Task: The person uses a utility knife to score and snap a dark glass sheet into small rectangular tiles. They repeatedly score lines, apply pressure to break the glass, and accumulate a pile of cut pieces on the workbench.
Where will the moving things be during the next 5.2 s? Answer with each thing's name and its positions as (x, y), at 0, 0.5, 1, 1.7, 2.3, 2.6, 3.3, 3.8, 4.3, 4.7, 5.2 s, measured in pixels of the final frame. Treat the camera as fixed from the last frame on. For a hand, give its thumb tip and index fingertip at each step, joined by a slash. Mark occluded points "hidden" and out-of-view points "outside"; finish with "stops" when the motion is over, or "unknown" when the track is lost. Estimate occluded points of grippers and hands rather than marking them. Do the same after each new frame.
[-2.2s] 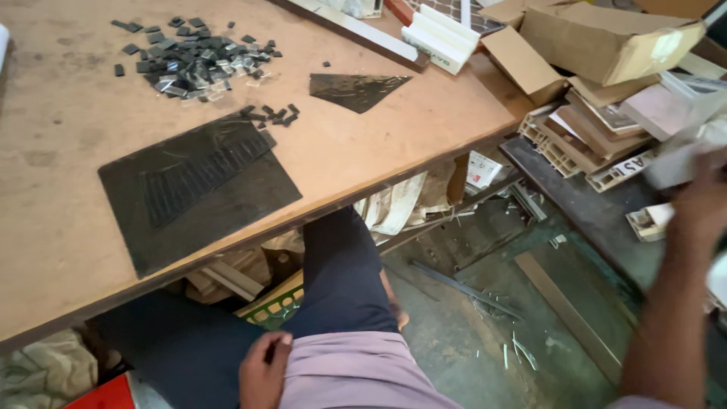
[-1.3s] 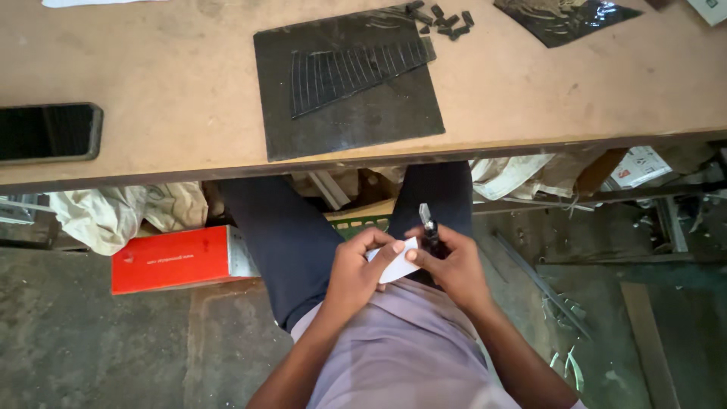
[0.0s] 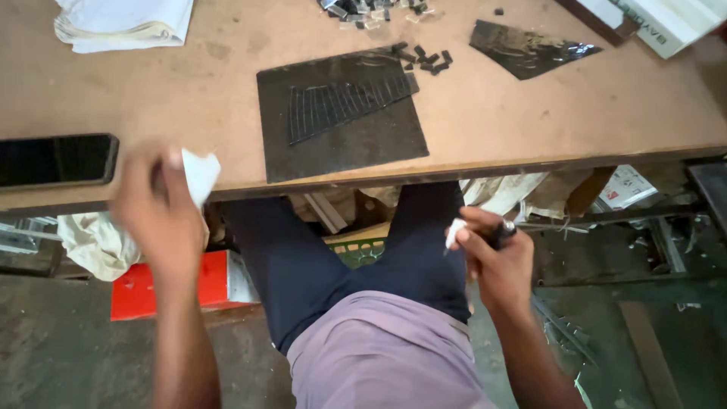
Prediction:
black-handled glass cutter: (501, 233) (480, 128) (470, 82) (466, 91) (455, 99) (458, 97) (458, 111) (451, 107) (467, 79) (445, 94) (454, 84)
white cardboard piece: (199, 177) (198, 90) stops
tiny white and tan cardboard scrap: (454, 233) (418, 130) (416, 60) (422, 61) (419, 66) stops
tapered dark glass piece with score lines: (346, 105) (346, 105) (362, 94) (362, 106) (359, 112) (360, 112) (354, 115) stops
left hand: (175, 157)/(171, 158) (417, 133)/(415, 110) (414, 65)/(416, 53) (416, 76)/(422, 56) (403, 86)/(418, 65) (404, 87)/(417, 64) (402, 88)/(410, 67) (402, 89)/(410, 64) (406, 82)/(408, 69) stops
right hand: (462, 231)/(463, 217) (430, 137)/(431, 135) (460, 93)/(465, 74) (454, 101)/(474, 69) (443, 112)/(460, 77) (448, 106)/(464, 82) (456, 119)/(465, 107) (455, 117)/(466, 106) (458, 89)/(463, 74) (460, 114)/(460, 94) (462, 100)/(464, 79)

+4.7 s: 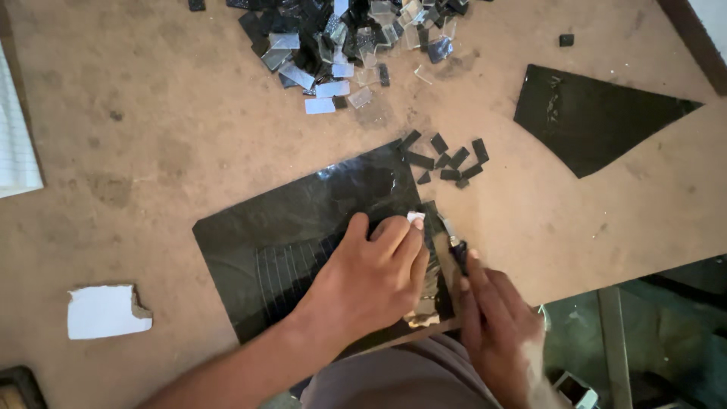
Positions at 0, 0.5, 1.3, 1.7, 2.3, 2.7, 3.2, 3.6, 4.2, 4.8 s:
black-handled glass cutter: (459, 250) (474, 262) (463, 264) (467, 276) (498, 276) (482, 289) (477, 253) (466, 255) (470, 302) (468, 295)
tiny white and tan cardboard scrap: (416, 218) (420, 221) (424, 230) (425, 237) (423, 233) (398, 232) (371, 266) (372, 258) (400, 255) (412, 244)
tapered dark glass piece with score lines: (327, 259) (330, 260) (334, 265) (334, 268) (334, 268) (318, 273) (329, 284) (329, 277) (353, 272) (369, 270)
left hand: (409, 265)/(412, 236) (410, 266)/(413, 238) (416, 276)/(410, 267) (417, 277)/(412, 266) (409, 276)/(415, 255) (391, 269)/(396, 239) (363, 307)/(369, 272) (372, 320)/(371, 262) (389, 352)/(400, 258) (406, 330)/(414, 247)
right hand: (478, 299)/(480, 268) (483, 295)/(491, 271) (483, 307)/(485, 293) (479, 312)/(484, 281) (502, 307)/(517, 281) (487, 317)/(502, 294) (481, 284)/(493, 257) (466, 285)/(476, 259) (477, 324)/(488, 305) (476, 315)/(485, 298)

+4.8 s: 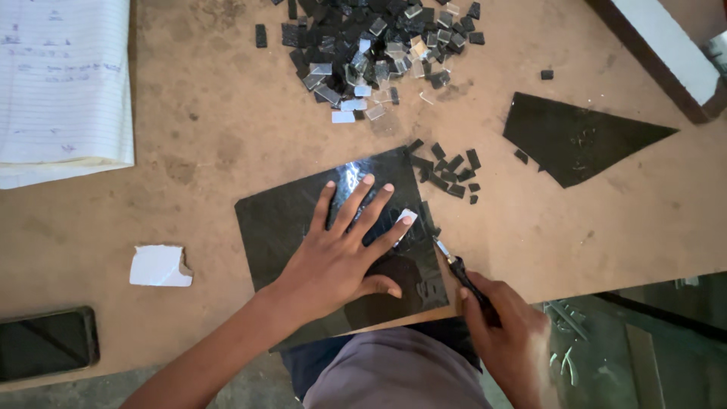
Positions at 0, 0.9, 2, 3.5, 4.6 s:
black-handled glass cutter: (458, 268) (459, 245) (475, 253) (469, 245) (463, 241)
tiny white and tan cardboard scrap: (407, 217) (416, 215) (418, 211) (412, 197) (412, 207)
tapered dark glass piece with score lines: (369, 239) (378, 226) stops
left hand: (400, 293)/(408, 219) (409, 281)/(417, 216) (409, 276)/(416, 209) (413, 268)/(406, 204) (411, 271)/(417, 215)
right hand: (464, 286)/(473, 271) (465, 267)/(474, 251) (476, 276)/(489, 263) (471, 273)/(482, 256) (470, 265)/(477, 250)

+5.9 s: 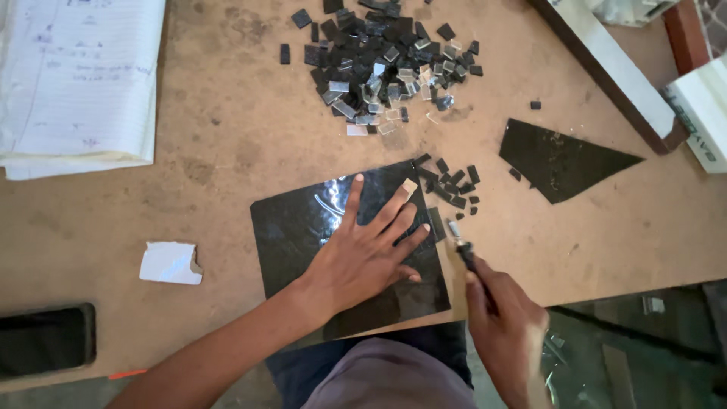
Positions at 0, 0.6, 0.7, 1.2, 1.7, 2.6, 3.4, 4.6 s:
black-handled glass cutter: (466, 253) (471, 263) (474, 259) (500, 267) (498, 274) (466, 253) (472, 253) (465, 257)
tiny white and tan cardboard scrap: (408, 187) (410, 185) (410, 182) (414, 173) (409, 188) stops
tapered dark glass piece with score lines: (383, 236) (384, 237) (384, 234) (391, 237) (405, 249) (395, 232) stops
short dark glass strip: (437, 224) (439, 225) (439, 221) (446, 228) (475, 195) stops
left hand: (418, 277)/(423, 224) (418, 278)/(424, 225) (418, 277)/(424, 224) (436, 263)/(432, 216) (439, 244)/(440, 203) (408, 258)/(417, 221) stops
right hand: (470, 271)/(478, 255) (472, 284)/(481, 267) (475, 281)/(485, 265) (504, 289)/(548, 259) (509, 297)/(527, 275) (470, 277)/(484, 258) (472, 278)/(484, 265) (472, 278)/(482, 265)

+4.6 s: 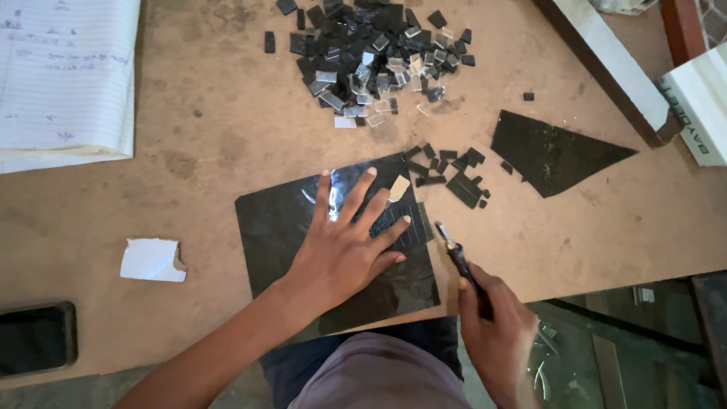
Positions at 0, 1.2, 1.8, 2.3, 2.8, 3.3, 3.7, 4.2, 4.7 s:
black-handled glass cutter: (457, 256) (461, 255) (463, 264) (455, 259) (440, 262) (434, 247) (444, 239) (435, 242) (432, 243)
right hand: (463, 277)/(474, 263) (461, 282)/(473, 269) (457, 280)/(469, 269) (455, 286)/(466, 272) (448, 285)/(460, 269) (442, 270)/(450, 253) (449, 264)/(458, 248) (439, 268)/(447, 251) (447, 262)/(459, 249)

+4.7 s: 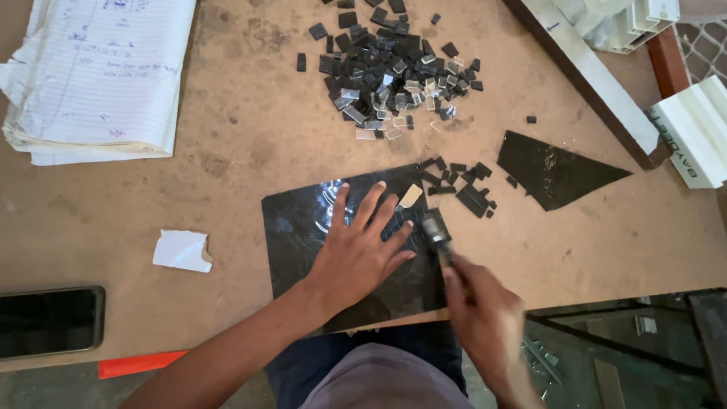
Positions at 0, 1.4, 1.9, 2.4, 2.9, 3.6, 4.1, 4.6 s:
black-handled glass cutter: (441, 247) (458, 242) (439, 251) (474, 257) (451, 255) (456, 240) (442, 244) (437, 252)
short dark glass strip: (437, 222) (437, 222) (446, 221) (474, 217) stops
left hand: (411, 255)/(407, 226) (411, 255)/(407, 224) (400, 251)/(386, 208) (397, 276)/(391, 224) (410, 282)/(415, 239) stops
right hand: (454, 264)/(465, 252) (462, 269)/(473, 250) (447, 274)/(456, 258) (476, 282)/(487, 267) (460, 277)/(470, 260) (461, 264)/(469, 248) (452, 268)/(457, 251) (452, 270)/(459, 256)

